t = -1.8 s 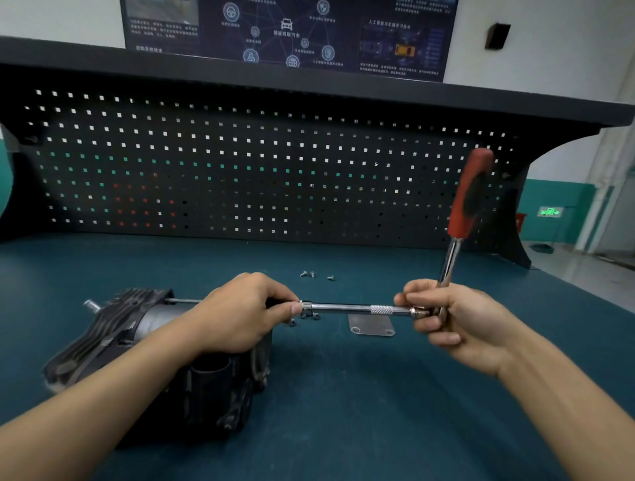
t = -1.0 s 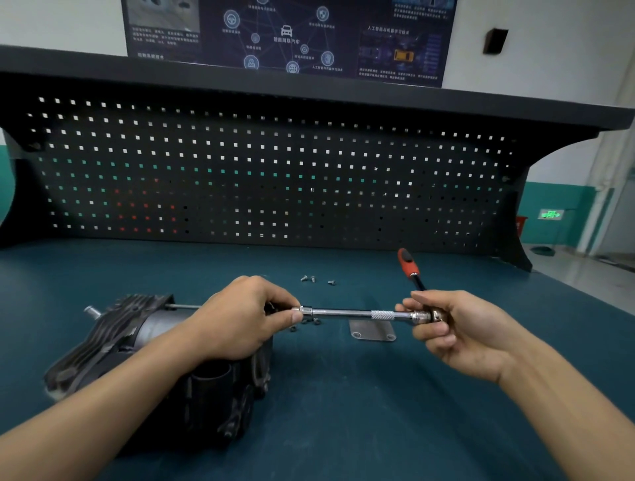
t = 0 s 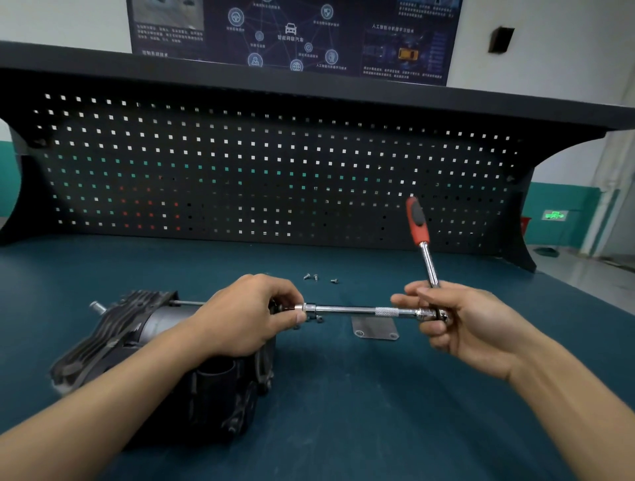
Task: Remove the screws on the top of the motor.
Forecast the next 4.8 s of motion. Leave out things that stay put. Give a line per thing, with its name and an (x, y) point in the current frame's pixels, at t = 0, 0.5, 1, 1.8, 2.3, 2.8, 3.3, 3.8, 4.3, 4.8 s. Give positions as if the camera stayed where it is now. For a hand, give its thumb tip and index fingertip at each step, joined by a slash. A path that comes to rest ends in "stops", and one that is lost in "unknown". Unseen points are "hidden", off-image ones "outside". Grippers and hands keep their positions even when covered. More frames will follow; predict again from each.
red-handled ratchet wrench with extension bar: (433, 276) (440, 270) (439, 270) (454, 276) (426, 281) (428, 277) (455, 318) (460, 295) (428, 282) (456, 288)
left hand: (306, 312)/(300, 314) (309, 312)/(303, 314) (309, 309)/(305, 318) (313, 309)/(303, 331) (313, 310)/(300, 329) (312, 310)/(301, 328) (310, 319)/(300, 317) (310, 310)/(310, 321) stops
right hand: (413, 295)/(403, 294) (414, 301)/(405, 287) (413, 304)/(407, 287) (408, 314)/(400, 303) (411, 292)/(404, 304) (420, 292)/(401, 303) (423, 343)/(412, 336) (418, 324)/(396, 307) (408, 298)/(398, 303) (406, 306)/(406, 309)

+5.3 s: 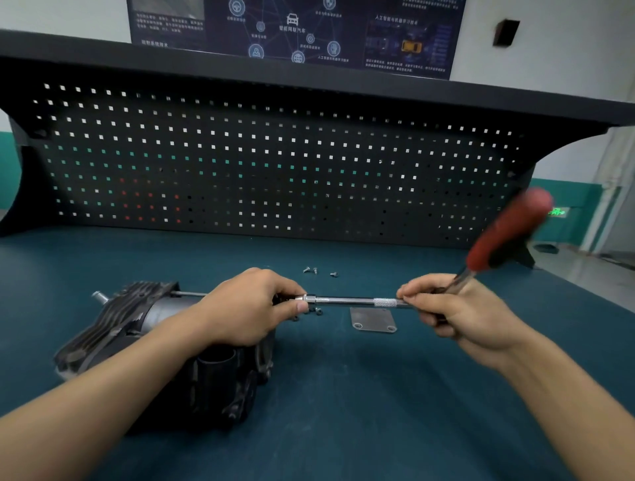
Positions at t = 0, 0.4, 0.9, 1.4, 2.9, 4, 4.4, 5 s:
red-handled ratchet wrench with extension bar: (458, 283) (441, 268) (424, 274) (448, 265) (420, 268) (453, 280) (433, 261) (443, 264)
left hand: (310, 302)/(299, 321) (308, 303)/(302, 316) (309, 304)/(301, 315) (311, 302)/(307, 314) (311, 302)/(307, 314) (310, 302)/(301, 320) (311, 302)/(305, 319) (308, 307)/(304, 308)
right hand: (404, 299)/(403, 298) (405, 284)/(397, 292) (410, 298)/(400, 289) (416, 315)/(426, 286) (418, 282)/(404, 289) (418, 312)/(416, 286) (422, 270)/(402, 287) (414, 309)/(409, 284)

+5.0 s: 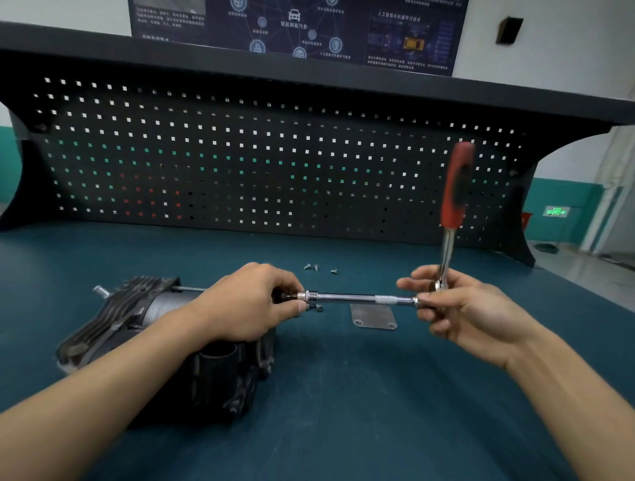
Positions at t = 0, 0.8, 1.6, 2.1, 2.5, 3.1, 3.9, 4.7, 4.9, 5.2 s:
red-handled ratchet wrench with extension bar: (444, 261) (459, 276) (429, 259) (418, 275) (419, 277) (424, 268) (454, 268) (418, 277) stops
left hand: (309, 303)/(305, 304) (311, 297)/(304, 319) (310, 296)/(303, 317) (310, 298)/(304, 312) (310, 297)/(301, 313) (310, 301)/(304, 305) (309, 297)/(302, 311) (310, 299)/(307, 310) stops
right hand: (415, 306)/(411, 281) (414, 301)/(405, 289) (421, 271)/(406, 282) (414, 284)/(404, 294) (416, 279)/(406, 291) (421, 291)/(403, 285) (419, 305)/(406, 291) (419, 282)/(402, 295) (419, 280)/(403, 294) (420, 279)/(408, 285)

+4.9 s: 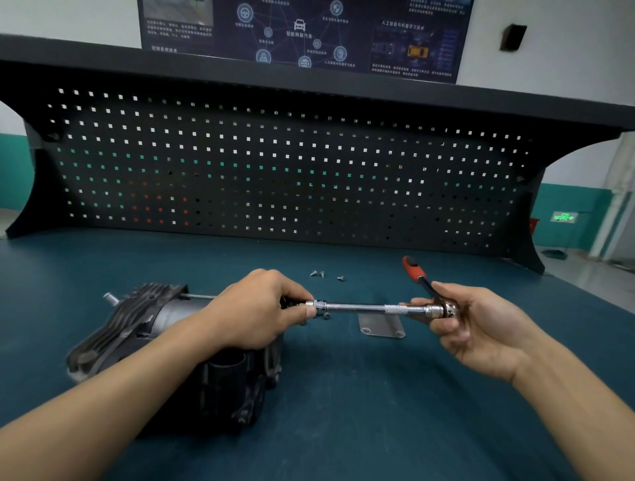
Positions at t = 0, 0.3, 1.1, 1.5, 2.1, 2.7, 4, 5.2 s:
red-handled ratchet wrench with extension bar: (428, 287) (426, 289) (470, 289) (462, 273) (436, 274) (430, 296) (470, 290) (443, 281)
left hand: (319, 307)/(315, 317) (318, 305)/(315, 316) (317, 307)/(315, 316) (316, 308)/(315, 316) (316, 307)/(313, 316) (319, 307)/(315, 319) (315, 305)/(299, 323) (315, 307)/(312, 319)
right hand: (429, 288)/(412, 302) (429, 287)/(417, 293) (423, 319)/(407, 304) (420, 281)/(408, 301) (427, 279)/(415, 296) (433, 278)/(425, 307) (432, 319)/(409, 302) (432, 300)/(425, 313)

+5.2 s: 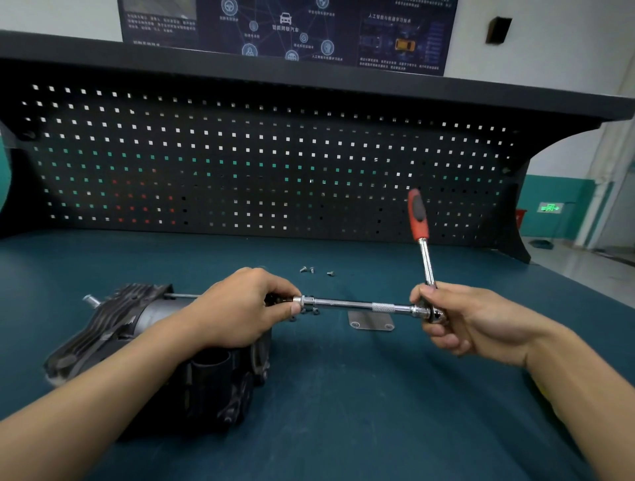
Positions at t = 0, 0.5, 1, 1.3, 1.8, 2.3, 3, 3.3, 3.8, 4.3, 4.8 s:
red-handled ratchet wrench with extension bar: (429, 273) (448, 292) (452, 281) (445, 263) (430, 257) (420, 283) (448, 281) (454, 288) (428, 269) (418, 289) (446, 267)
left hand: (302, 303)/(299, 314) (256, 235)/(281, 266) (261, 243)/(281, 269) (271, 257)/(286, 272) (301, 296)/(292, 320) (302, 304)/(303, 308) (302, 298)/(301, 313) (299, 297)/(288, 320) stops
right hand: (417, 292)/(412, 305) (416, 309)/(404, 300) (409, 294)/(398, 300) (411, 280)/(404, 298) (415, 264)/(424, 303) (411, 279)/(433, 303) (407, 309)/(395, 302) (405, 307)/(391, 287) (409, 277)/(401, 304) (409, 281)/(419, 300) (405, 291)/(404, 293)

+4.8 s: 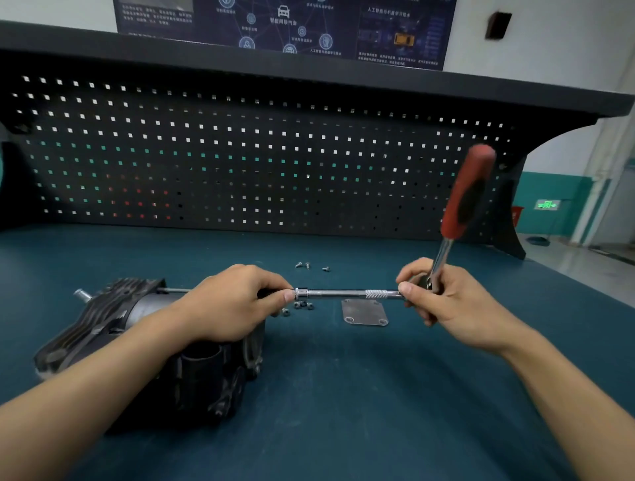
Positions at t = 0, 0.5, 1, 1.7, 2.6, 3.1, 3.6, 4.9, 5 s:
red-handled ratchet wrench with extension bar: (440, 262) (438, 261) (413, 285) (434, 260) (435, 260) (423, 273) (446, 273) (439, 257) (445, 272)
left hand: (295, 290)/(283, 310) (296, 293)/(279, 317) (295, 294)/(293, 305) (297, 296)/(293, 302) (295, 295)/(294, 307) (295, 297)/(296, 302) (295, 290)/(287, 310) stops
right hand: (398, 286)/(397, 287) (400, 273)/(397, 271) (408, 266)/(406, 285) (404, 294)/(392, 275) (403, 262)/(390, 294) (392, 286)/(418, 305) (407, 266)/(402, 301) (398, 273)/(413, 299) (395, 282)/(399, 299)

